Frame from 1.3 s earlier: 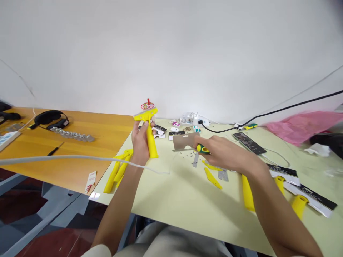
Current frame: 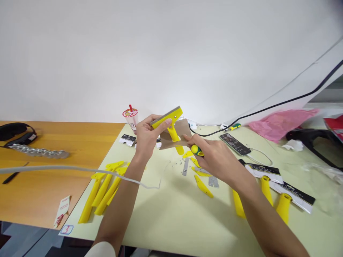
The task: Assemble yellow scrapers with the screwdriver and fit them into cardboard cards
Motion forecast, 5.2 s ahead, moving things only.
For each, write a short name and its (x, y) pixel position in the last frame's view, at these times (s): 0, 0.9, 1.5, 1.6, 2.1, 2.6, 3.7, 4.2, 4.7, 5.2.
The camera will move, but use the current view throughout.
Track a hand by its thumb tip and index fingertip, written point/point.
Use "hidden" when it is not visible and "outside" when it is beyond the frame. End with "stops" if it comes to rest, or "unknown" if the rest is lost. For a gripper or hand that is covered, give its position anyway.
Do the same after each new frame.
yellow scraper with fitted blade: (172, 130) (178, 159) (180, 157) (180, 151) (181, 143) (179, 132) (180, 135) (182, 128) (177, 135) (172, 136)
black and white cardboard card: (176, 134) (179, 146) (181, 136) (184, 131) (186, 123) (179, 113) (181, 125) (187, 119) (178, 128) (172, 126)
green and yellow screwdriver: (197, 150) (204, 144) (209, 136) (213, 133) (212, 132) (193, 141) (193, 141) (197, 139) (194, 141) (196, 136)
left hand: (173, 120)/(167, 120) (186, 140)/(182, 140) (176, 122)/(179, 122) (167, 113)/(178, 119) (179, 126)/(178, 126) (177, 123)/(173, 124) (183, 135)/(180, 121) (173, 124)/(168, 121) (179, 127)/(166, 124) (177, 124)/(169, 117)
right hand: (204, 154)/(187, 143) (190, 143)/(193, 142) (189, 135)/(197, 136) (192, 130)/(202, 134) (196, 122)/(203, 131) (176, 139)/(178, 141) (178, 142)/(175, 136) (180, 139)/(179, 134) (176, 141)/(179, 141) (183, 136)/(187, 132)

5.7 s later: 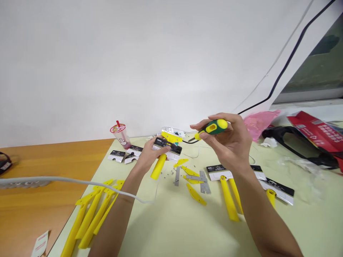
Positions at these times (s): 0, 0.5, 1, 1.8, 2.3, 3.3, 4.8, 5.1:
yellow scraper with fitted blade: (162, 158) (167, 162) (168, 163) (159, 153) (154, 150) stops
black and white cardboard card: (168, 148) (174, 153) (174, 152) (160, 141) (156, 140) (157, 142) (150, 137) (153, 137)
green and yellow screwdriver: (209, 129) (200, 131) (196, 135) (184, 134) (190, 132) (190, 132) (170, 155) (169, 158)
left hand: (173, 149)/(168, 139) (178, 152)/(173, 143) (178, 151)/(174, 144) (164, 140)/(159, 133) (160, 140)/(152, 132) (160, 141)/(153, 131) (153, 135)/(142, 119) (153, 136)/(148, 122)
right hand: (200, 135)/(210, 119) (192, 134)/(207, 125) (186, 142)/(198, 129) (183, 137)/(187, 131) (188, 133)/(194, 126) (187, 133)/(193, 127) (157, 162)/(159, 159) (157, 167)/(158, 163)

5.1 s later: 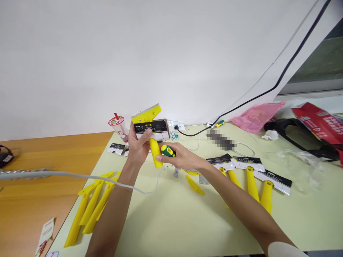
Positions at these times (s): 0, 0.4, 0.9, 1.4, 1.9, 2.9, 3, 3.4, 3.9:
yellow scraper with fitted blade: (153, 143) (158, 133) (163, 130) (161, 133) (156, 130) (155, 128) (156, 128) (159, 132) (216, 174)
black and white cardboard card: (151, 129) (158, 125) (158, 120) (157, 125) (147, 117) (146, 116) (143, 119) (144, 124) (211, 170)
green and yellow screwdriver: (168, 151) (171, 147) (170, 144) (171, 144) (171, 146) (172, 146) (173, 145) (175, 149) (231, 200)
left hand: (151, 128)/(146, 113) (164, 130)/(165, 126) (168, 136)/(166, 124) (166, 135)/(164, 128) (158, 128)/(162, 126) (131, 121)/(159, 123) (124, 123)/(158, 118) (132, 139)/(154, 117) (212, 164)/(208, 160)
right hand: (155, 159)/(157, 155) (160, 149)/(163, 131) (168, 146)/(163, 125) (161, 144)/(167, 137) (156, 149)/(159, 149) (166, 143)/(167, 140) (166, 143)/(167, 140) (168, 145)/(170, 142) (225, 196)/(226, 182)

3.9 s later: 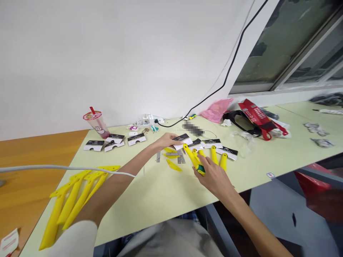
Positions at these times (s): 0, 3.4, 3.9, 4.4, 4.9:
black and white cardboard card: (182, 141) (176, 136) stops
green and yellow screwdriver: (200, 170) (156, 182) (167, 143) (175, 150) (174, 150)
yellow scraper body: (98, 186) (133, 146) (132, 147) (134, 150) (134, 151)
left hand: (186, 144)/(183, 143) (134, 143)/(135, 139) (133, 144)/(133, 139) (135, 147)/(137, 142) (135, 147)/(137, 142)
right hand: (196, 168)/(196, 157) (135, 187)/(153, 179) (167, 147)/(170, 147) (173, 156)/(173, 152) (173, 155)/(175, 153)

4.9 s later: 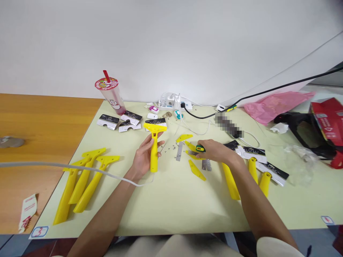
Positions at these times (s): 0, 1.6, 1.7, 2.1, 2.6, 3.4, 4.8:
green and yellow screwdriver: (200, 148) (200, 110) (184, 130) (167, 157) (133, 210) (212, 101) (182, 115)
yellow scraper body: (154, 146) (144, 141) (144, 141) (148, 136) (154, 124) (157, 121) (153, 124)
gray metal blade: (206, 165) (184, 104) (159, 119) (31, 194) (132, 178) (191, 90) (166, 92)
left hand: (155, 139)/(158, 132) (141, 133)/(142, 123) (142, 134)/(144, 124) unknown
right hand: (197, 155)/(199, 152) (180, 110)/(182, 109) (179, 128)/(171, 128) outside (159, 192)/(129, 189) (194, 100)/(197, 104) (194, 113)/(170, 93)

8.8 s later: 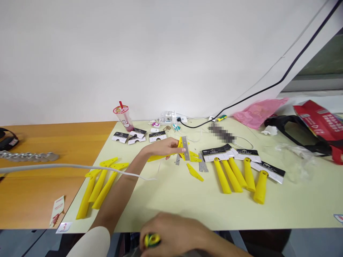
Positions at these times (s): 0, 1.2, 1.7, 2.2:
green and yellow screwdriver: (152, 240) (209, 125) (203, 107) (203, 108)
yellow scraper body: (167, 154) (149, 137) (146, 131) (148, 131)
gray metal blade: (185, 148) (159, 116) (151, 109) (154, 109)
yellow clamp plate: (195, 173) (187, 122) (185, 88) (186, 83)
left hand: (189, 154)/(182, 157) (165, 117)/(163, 125) (156, 110)/(155, 118) (158, 110)/(158, 119)
right hand: (148, 252)/(151, 243) (186, 126)/(193, 120) (193, 86)/(198, 98) (189, 95)/(197, 102)

